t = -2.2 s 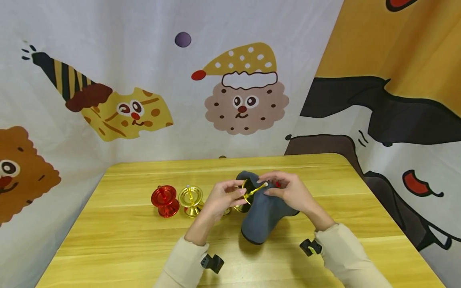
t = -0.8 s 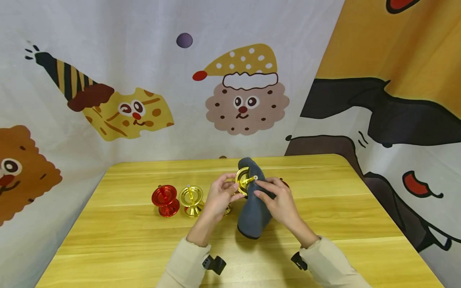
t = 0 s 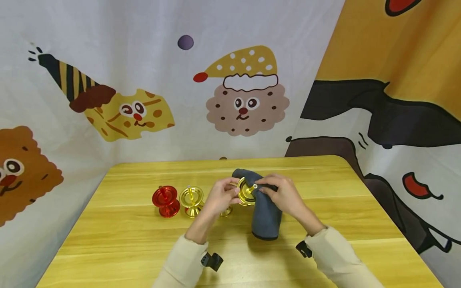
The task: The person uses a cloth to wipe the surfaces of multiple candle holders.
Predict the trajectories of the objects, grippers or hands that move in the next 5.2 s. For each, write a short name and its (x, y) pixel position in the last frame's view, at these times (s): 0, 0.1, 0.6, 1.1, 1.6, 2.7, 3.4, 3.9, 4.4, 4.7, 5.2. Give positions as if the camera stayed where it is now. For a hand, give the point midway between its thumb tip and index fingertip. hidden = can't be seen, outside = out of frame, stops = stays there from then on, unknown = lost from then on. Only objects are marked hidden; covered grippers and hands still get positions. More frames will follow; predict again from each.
dark gray cloth: (265, 206) (260, 208) (263, 206) (256, 211) (266, 206) (257, 210) (256, 212) (267, 206) (259, 207) (259, 206) (262, 210)
gold candle holder: (246, 193) (244, 188) (246, 192) (246, 185) (248, 196) (244, 192) (243, 187) (239, 183) (244, 184) (245, 182) (248, 183)
left hand: (242, 186) (241, 184) (242, 183) (244, 185) (245, 187) (241, 189) (238, 187) (229, 175) (238, 178) (239, 176) (248, 190)
right hand: (259, 187) (258, 187) (260, 189) (262, 188) (261, 190) (258, 191) (258, 189) (267, 191) (261, 190) (262, 188) (264, 183)

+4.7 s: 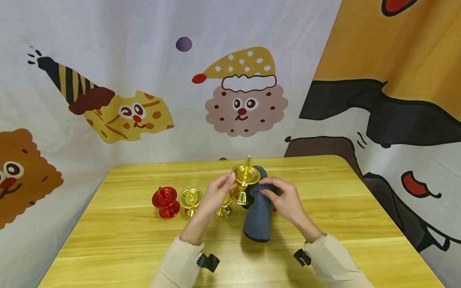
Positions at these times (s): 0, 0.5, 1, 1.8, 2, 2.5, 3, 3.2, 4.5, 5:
left hand: (238, 176) (247, 190) (247, 190) (252, 191) (248, 192) stops
right hand: (261, 188) (263, 184) (258, 190) (255, 190) (259, 191) (253, 193) (259, 189) (253, 191) (260, 191) (258, 195)

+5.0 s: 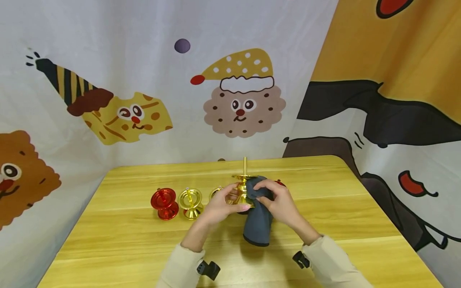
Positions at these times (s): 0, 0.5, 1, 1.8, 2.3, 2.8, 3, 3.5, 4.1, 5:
dark gray cloth: (258, 213) (257, 214) (260, 215) (259, 210) (282, 194) (303, 190) (310, 192) (311, 203) (309, 209) (310, 208)
gold candle holder: (243, 188) (244, 189) (246, 192) (240, 192) (240, 191) (248, 202) stops
left hand: (246, 193) (247, 193) (240, 191) (232, 181) (231, 184) (242, 197) (244, 199) (243, 200) (241, 199) (209, 203)
right hand: (256, 195) (256, 196) (258, 197) (259, 195) (287, 176) (310, 170) (317, 172) (316, 183) (312, 191) (314, 189)

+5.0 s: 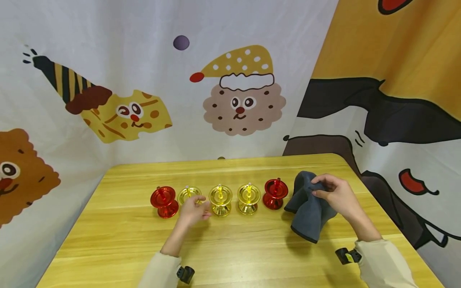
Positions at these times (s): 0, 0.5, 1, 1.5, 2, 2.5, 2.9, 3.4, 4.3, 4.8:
dark gray cloth: (310, 206) (309, 207) (307, 207) (305, 203) (282, 196) (263, 212) (262, 213) stops
gold candle holder: (221, 200) (221, 200) (223, 200) (223, 194) (236, 192) (242, 195) (243, 196) (243, 200) stops
left hand: (209, 202) (212, 201) (215, 200) (216, 195) (230, 190) (237, 192) stops
right hand: (314, 188) (313, 189) (311, 189) (310, 182) (288, 172) (259, 188) (253, 192) (250, 197) (253, 193) (250, 196)

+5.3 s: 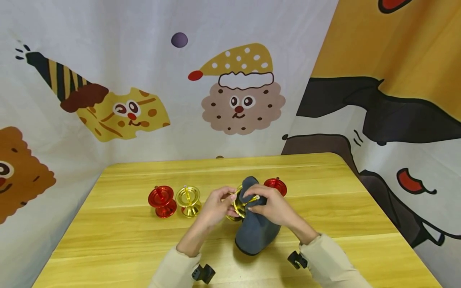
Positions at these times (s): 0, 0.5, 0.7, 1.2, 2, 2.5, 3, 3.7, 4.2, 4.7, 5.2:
right hand: (247, 206) (250, 201) (253, 197) (260, 192) (255, 204) (252, 204) (255, 198) (256, 197) (255, 199) (255, 194) (256, 193)

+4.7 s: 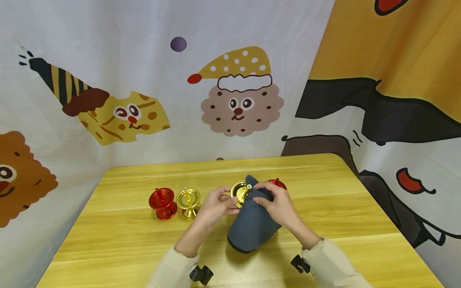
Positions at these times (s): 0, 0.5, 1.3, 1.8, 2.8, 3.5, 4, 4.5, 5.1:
dark gray cloth: (254, 218) (257, 219) (261, 217) (263, 210) (260, 220) stops
gold candle holder: (241, 195) (242, 197) (244, 202) (232, 190) (244, 192) stops
left hand: (238, 194) (237, 193) (240, 196) (224, 185) (243, 197) stops
right hand: (254, 195) (255, 194) (259, 195) (267, 199) (259, 193) (252, 198) (260, 197) stops

